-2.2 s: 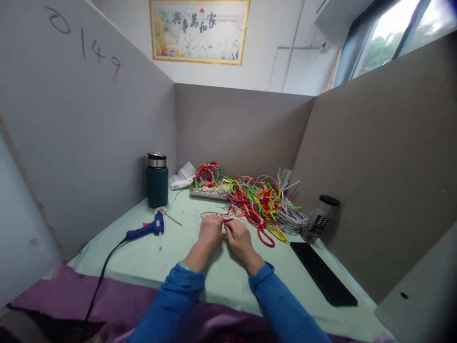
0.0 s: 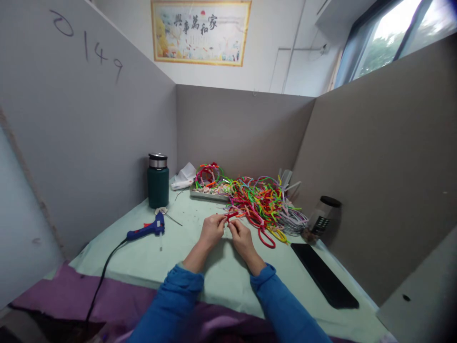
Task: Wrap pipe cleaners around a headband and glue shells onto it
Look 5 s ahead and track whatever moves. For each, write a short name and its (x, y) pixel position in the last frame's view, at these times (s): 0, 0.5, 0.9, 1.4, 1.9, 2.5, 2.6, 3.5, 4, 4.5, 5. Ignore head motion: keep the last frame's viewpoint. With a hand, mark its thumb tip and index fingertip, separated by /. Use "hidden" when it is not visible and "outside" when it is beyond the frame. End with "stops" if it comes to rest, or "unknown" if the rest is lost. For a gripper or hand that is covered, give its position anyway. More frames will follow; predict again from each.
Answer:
left hand: (225, 219)/(229, 221) (224, 227)/(228, 229) (229, 229)/(232, 231) (227, 222)/(229, 223) (225, 219)/(227, 224) (222, 220)/(227, 220) (222, 221)/(226, 221) (229, 229)/(234, 227) (224, 219)/(226, 219) (226, 220)/(228, 224) (225, 220)/(229, 221)
right hand: (231, 224)/(228, 230) (232, 224)/(230, 228) (235, 221)/(235, 225) (241, 218)/(237, 222) (226, 229)/(224, 227) (229, 227)/(227, 232) (229, 227)/(227, 232) (236, 223)/(232, 226) (234, 222)/(229, 226) (228, 227)/(225, 227) (231, 224)/(229, 227)

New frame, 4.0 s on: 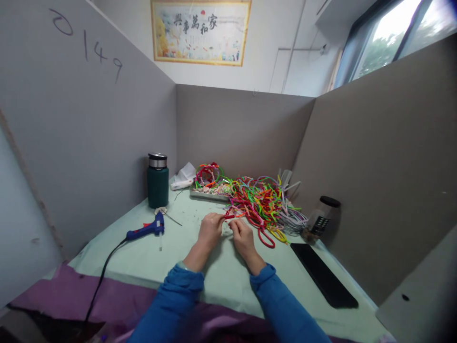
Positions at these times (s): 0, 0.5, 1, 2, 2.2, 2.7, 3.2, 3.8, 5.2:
left hand: (224, 219)/(226, 219) (226, 220)/(228, 224) (225, 219)/(229, 221) (228, 227)/(231, 228) (229, 228)/(233, 225) (225, 220)/(228, 219) (225, 219)/(228, 222) (224, 220)/(229, 219) (231, 229)/(235, 228)

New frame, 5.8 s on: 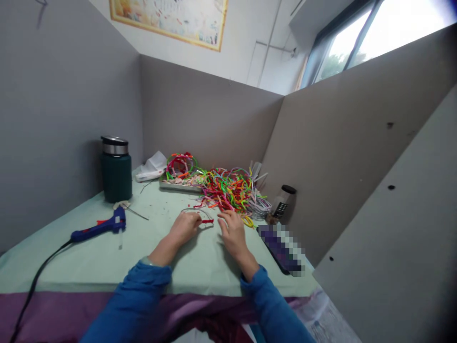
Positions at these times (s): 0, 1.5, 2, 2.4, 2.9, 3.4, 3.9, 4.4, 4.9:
thin headband wrapped in red pipe cleaner: (201, 218) (197, 212) (199, 211) (200, 210) (199, 211) (194, 211) (196, 211) (198, 210) (201, 207)
left hand: (200, 221)/(201, 224) (195, 214)/(197, 213) (197, 215)/(200, 213) (195, 214)/(200, 213) (195, 214)/(197, 216) (198, 217)/(202, 217) (196, 209)/(196, 219) (197, 208)/(197, 212) (199, 211)/(204, 210)
right hand: (222, 219)/(219, 215) (199, 215)/(194, 217) (201, 217)/(197, 218) (203, 217)/(200, 219) (201, 219)/(198, 222) (202, 215)/(199, 217) (201, 210)/(200, 218) (203, 210)/(203, 215) (206, 208)/(204, 213)

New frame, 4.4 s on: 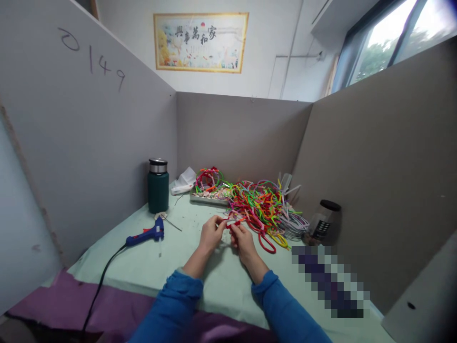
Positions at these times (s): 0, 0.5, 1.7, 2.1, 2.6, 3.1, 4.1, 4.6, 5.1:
left hand: (226, 222)/(226, 226) (228, 226)/(233, 224) (228, 229)/(230, 228) (231, 230)/(231, 231) (232, 230)/(232, 231) (230, 230)/(227, 239) (229, 232)/(229, 241) stops

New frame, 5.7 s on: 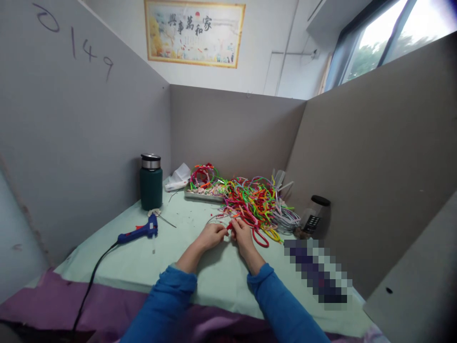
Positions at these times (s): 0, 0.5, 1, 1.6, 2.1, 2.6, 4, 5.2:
thin headband wrapped in red pipe cleaner: (226, 226) (226, 224) (218, 210) stops
pale pink pipe cleaner: hidden hidden (277, 198) (274, 198) (282, 186) (290, 171) hidden (270, 174)
left hand: (227, 230)/(226, 240) (227, 229)/(226, 239) (214, 214)/(217, 222) (212, 213)/(216, 216) stops
right hand: (231, 219)/(232, 226) (231, 218)/(230, 226) (275, 205)/(280, 202) (271, 180)/(270, 180) unknown

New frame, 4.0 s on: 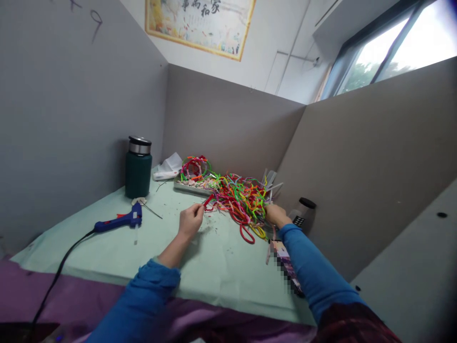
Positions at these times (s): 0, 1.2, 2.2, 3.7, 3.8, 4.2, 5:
thin headband wrapped in red pipe cleaner: (206, 203) (205, 202) (204, 199) (191, 193) (191, 193) (206, 203) (210, 208)
pale pink pipe cleaner: hidden (265, 173) (207, 239) (213, 212) (213, 213) (222, 225) (226, 225)
red pipe cleaner: hidden hidden (242, 209) (233, 215) (233, 216) (215, 209) (221, 213)
left hand: (203, 207)/(205, 210) (203, 207)/(205, 210) (204, 203)/(205, 206) (189, 199)/(193, 200) (190, 200)/(194, 200) (204, 206)/(206, 208) (206, 209)/(209, 210)

